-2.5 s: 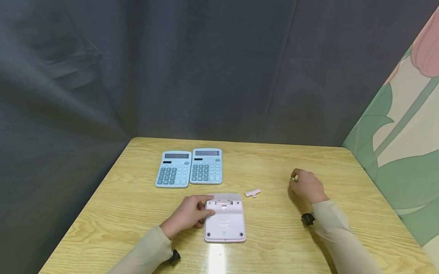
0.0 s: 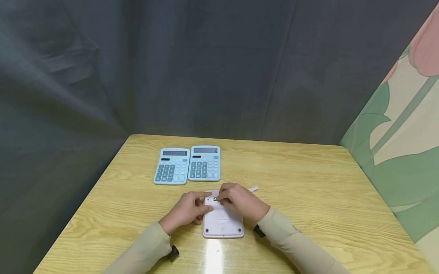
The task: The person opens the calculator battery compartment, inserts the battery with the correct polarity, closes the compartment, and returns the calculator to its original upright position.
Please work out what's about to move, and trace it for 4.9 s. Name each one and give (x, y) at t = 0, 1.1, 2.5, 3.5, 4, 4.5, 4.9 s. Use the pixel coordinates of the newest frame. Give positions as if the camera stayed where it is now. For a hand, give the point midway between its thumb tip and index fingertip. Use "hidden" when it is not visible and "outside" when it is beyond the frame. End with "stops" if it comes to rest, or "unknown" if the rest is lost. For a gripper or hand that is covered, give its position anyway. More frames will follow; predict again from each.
pink battery cover: (252, 190) (247, 187) (219, 199) (221, 199) (221, 198) (224, 198) (225, 195)
right hand: (224, 202) (256, 192) (227, 204) (227, 202) (226, 201) (239, 192) (240, 186)

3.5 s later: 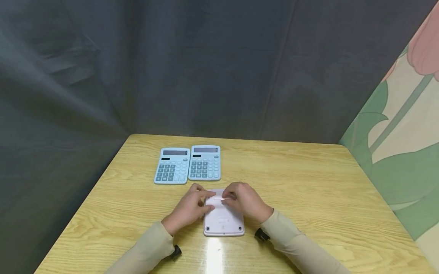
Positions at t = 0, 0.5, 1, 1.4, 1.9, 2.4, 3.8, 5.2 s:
pink calculator: (224, 213) (223, 212) (225, 212) (229, 208) (230, 209) (220, 209) (228, 213) (245, 168)
left hand: (219, 200) (221, 200) (221, 200) (225, 198) (232, 192) (225, 189) (217, 196) (216, 200)
right hand: (228, 201) (227, 200) (240, 191) (240, 185) (234, 182) (226, 181) (242, 190) (260, 151)

